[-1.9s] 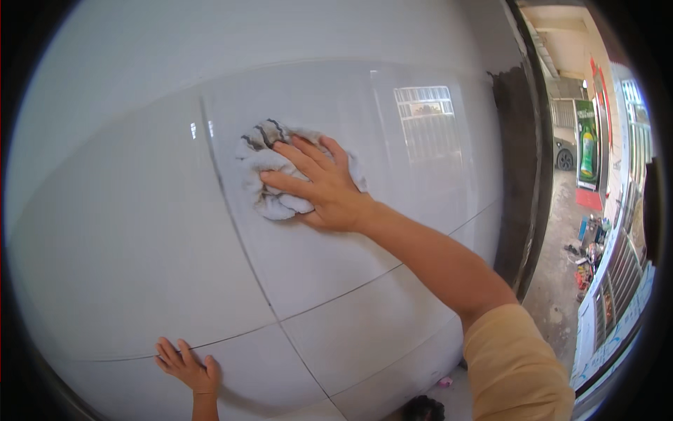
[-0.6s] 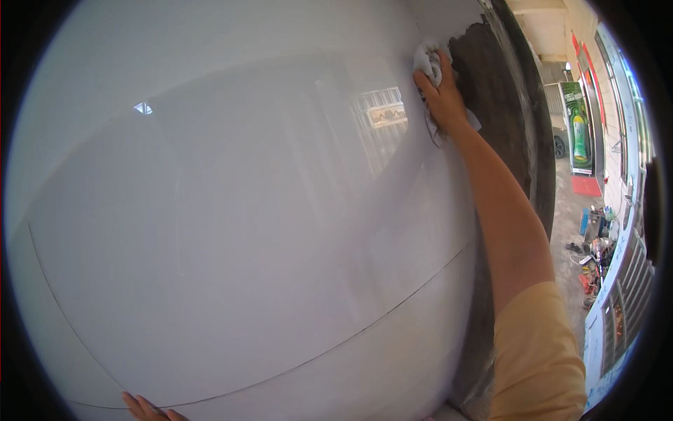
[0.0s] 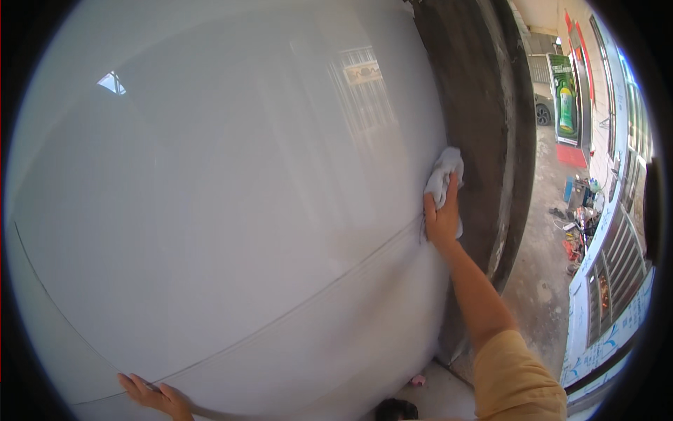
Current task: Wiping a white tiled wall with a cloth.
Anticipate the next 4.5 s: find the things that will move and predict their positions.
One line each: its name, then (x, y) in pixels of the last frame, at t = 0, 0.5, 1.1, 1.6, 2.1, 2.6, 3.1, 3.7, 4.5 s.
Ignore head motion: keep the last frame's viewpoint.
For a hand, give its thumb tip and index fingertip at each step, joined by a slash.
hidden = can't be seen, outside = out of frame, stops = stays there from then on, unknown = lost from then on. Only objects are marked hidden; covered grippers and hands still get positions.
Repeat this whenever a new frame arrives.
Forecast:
white cloth with dark stripes: (445, 181) (422, 329) (366, 397) (385, 394) (395, 409) outside (397, 419) (373, 411) (385, 392)
left hand: (159, 383)/(130, 374) (182, 377)/(158, 368) (321, 394)/(325, 390) (312, 374)/(319, 381) (359, 411)/(357, 409) (353, 383)/(348, 385) outside/(387, 412) outside/(360, 409) (368, 410)/(346, 385)
right hand: (427, 195)/(452, 173) (437, 310)/(420, 299) (397, 386)/(383, 371) (423, 374)/(408, 371) (410, 383)/(387, 389) (394, 413)/(378, 407) (404, 398)/(390, 394) (405, 401)/(404, 390) (405, 381)/(385, 373)

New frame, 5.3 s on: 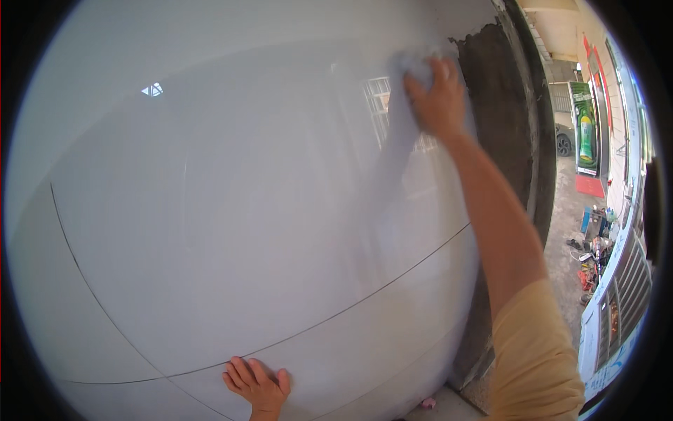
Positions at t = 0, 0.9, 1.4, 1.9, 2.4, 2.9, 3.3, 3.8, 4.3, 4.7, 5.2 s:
white cloth with dark stripes: (421, 80) (414, 95) (445, 65) (310, 246) (466, 164) (465, 164) (464, 138) (465, 240) (466, 286) (459, 239) (413, 270)
right hand: (401, 86)/(419, 63) (409, 103)/(423, 82) (433, 55)/(450, 49) (312, 260)/(296, 250) (457, 159)/(472, 149) (460, 151)/(471, 146) (460, 127)/(469, 129) (461, 230)/(475, 220) (464, 260)/(477, 257) (458, 230)/(474, 218) (405, 271)/(421, 251)

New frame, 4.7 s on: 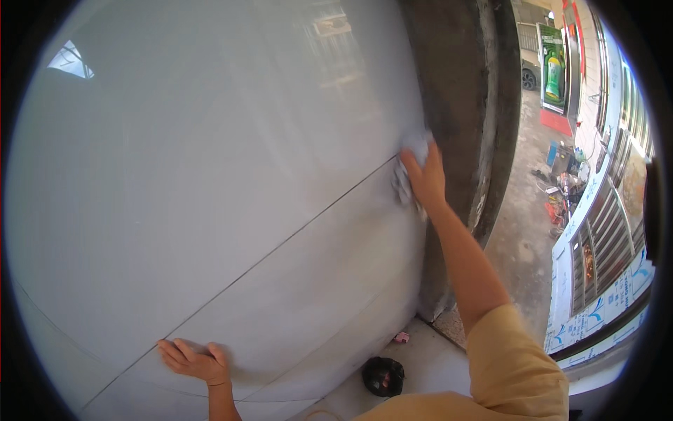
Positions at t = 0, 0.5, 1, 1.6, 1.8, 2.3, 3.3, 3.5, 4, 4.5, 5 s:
white cloth with dark stripes: (411, 166) (351, 206) (355, 167) (328, 163) (391, 105) (348, 93) (161, 114) (98, 315) (58, 200) (144, 345) (178, 266)
left hand: (206, 342)/(175, 336) (208, 343)/(177, 336) (213, 343)/(179, 336) (214, 343)/(182, 335) (222, 340)/(189, 332) (224, 340)/(191, 332) (215, 368)/(167, 362) (215, 366)/(168, 357) (223, 380)/(187, 358) (222, 379)/(180, 361) (223, 378)/(175, 366)
right hand: (408, 155)/(429, 141) (340, 209)/(360, 183) (346, 162)/(371, 138) (314, 175)/(339, 143) (375, 84)/(407, 84) (338, 92)/(377, 64) (143, 122)/(164, 64) (103, 322)/(83, 313) (42, 195)/(27, 145) (158, 346)/(135, 352) (184, 275)/(175, 255)

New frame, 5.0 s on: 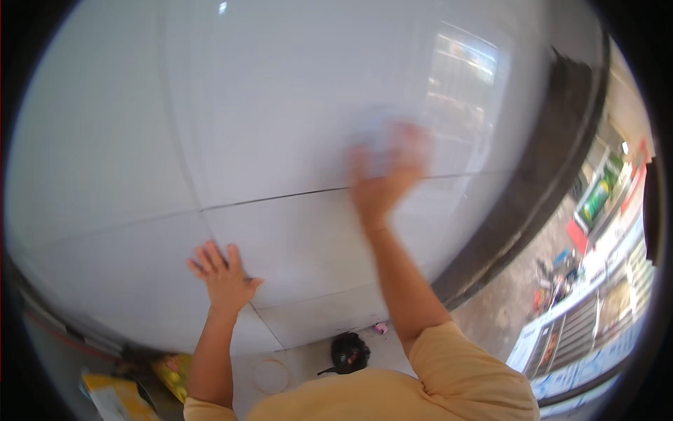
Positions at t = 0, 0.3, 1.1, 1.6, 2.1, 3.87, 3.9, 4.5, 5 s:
white cloth with dark stripes: (381, 142) (335, 197) (463, 222) (476, 191) (472, 167) (450, 193) (437, 190) (444, 258) (451, 261)
left hand: (261, 278)/(229, 241) (255, 278)/(222, 250) (255, 282)/(217, 253) unknown
right hand: (370, 152)/(396, 133) (334, 215)/(323, 210) (459, 216)/(481, 213) (466, 188)/(489, 184) (456, 174)/(474, 162) (432, 194)/(459, 186) (429, 193)/(455, 184) (451, 248)/(461, 255) (452, 253)/(463, 259)

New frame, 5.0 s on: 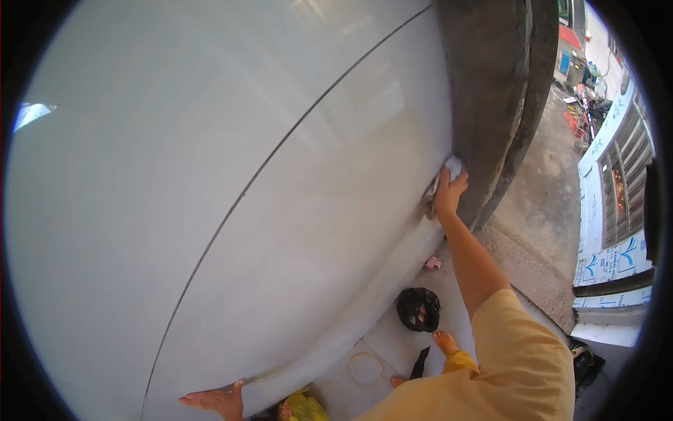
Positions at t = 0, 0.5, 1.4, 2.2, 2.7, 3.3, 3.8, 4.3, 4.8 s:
white cloth with dark stripes: (444, 181) (412, 157) (412, 178) (394, 218) (280, 388) (307, 406) (321, 418) outside outside
left hand: (241, 381)/(189, 396) (244, 376)/(192, 394) (246, 369)/(195, 387) (249, 367)/(196, 386) (247, 371)/(198, 381) (295, 415)/(291, 408) outside/(301, 400) outside/(311, 417) outside
right hand: (437, 173)/(458, 167) (395, 164)/(420, 138) (402, 174)/(427, 151) (381, 227)/(405, 208) (266, 381)/(266, 368) (294, 388)/(292, 378) (272, 394)/(277, 396) outside/(276, 411) outside/(263, 416)

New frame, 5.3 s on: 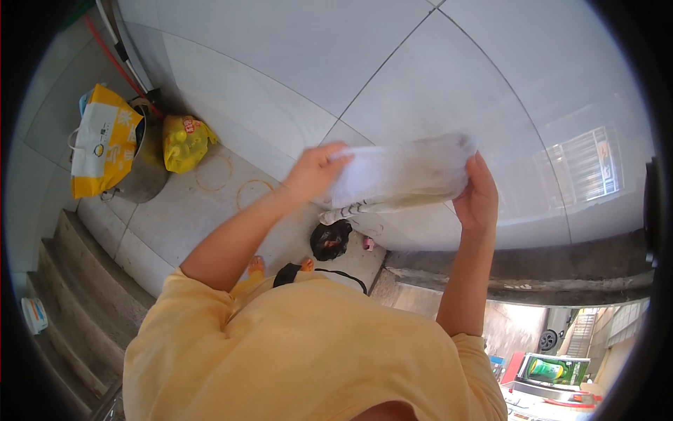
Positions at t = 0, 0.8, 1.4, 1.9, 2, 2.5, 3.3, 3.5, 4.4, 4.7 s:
white cloth with dark stripes: (400, 176) (368, 198) (344, 197) (302, 51) (305, 28) (496, 168) (441, 153) (461, 112) (388, 36) (409, 151)
left hand: (350, 162)/(354, 160) (313, 161)/(299, 168) (327, 168)/(348, 175) (306, 40)/(298, 35) (318, 19)/(302, 13) (495, 186)/(500, 168) (457, 171)/(450, 147) (469, 136)/(464, 110) (420, 46)/(373, 31) (433, 162)/(414, 139)
right hand: (475, 157)/(458, 143) (428, 163)/(401, 159) (385, 210)/(378, 202) (570, 133)/(586, 128) (567, 128)/(587, 125) (568, 130)/(589, 122) (565, 129)/(585, 120) stops

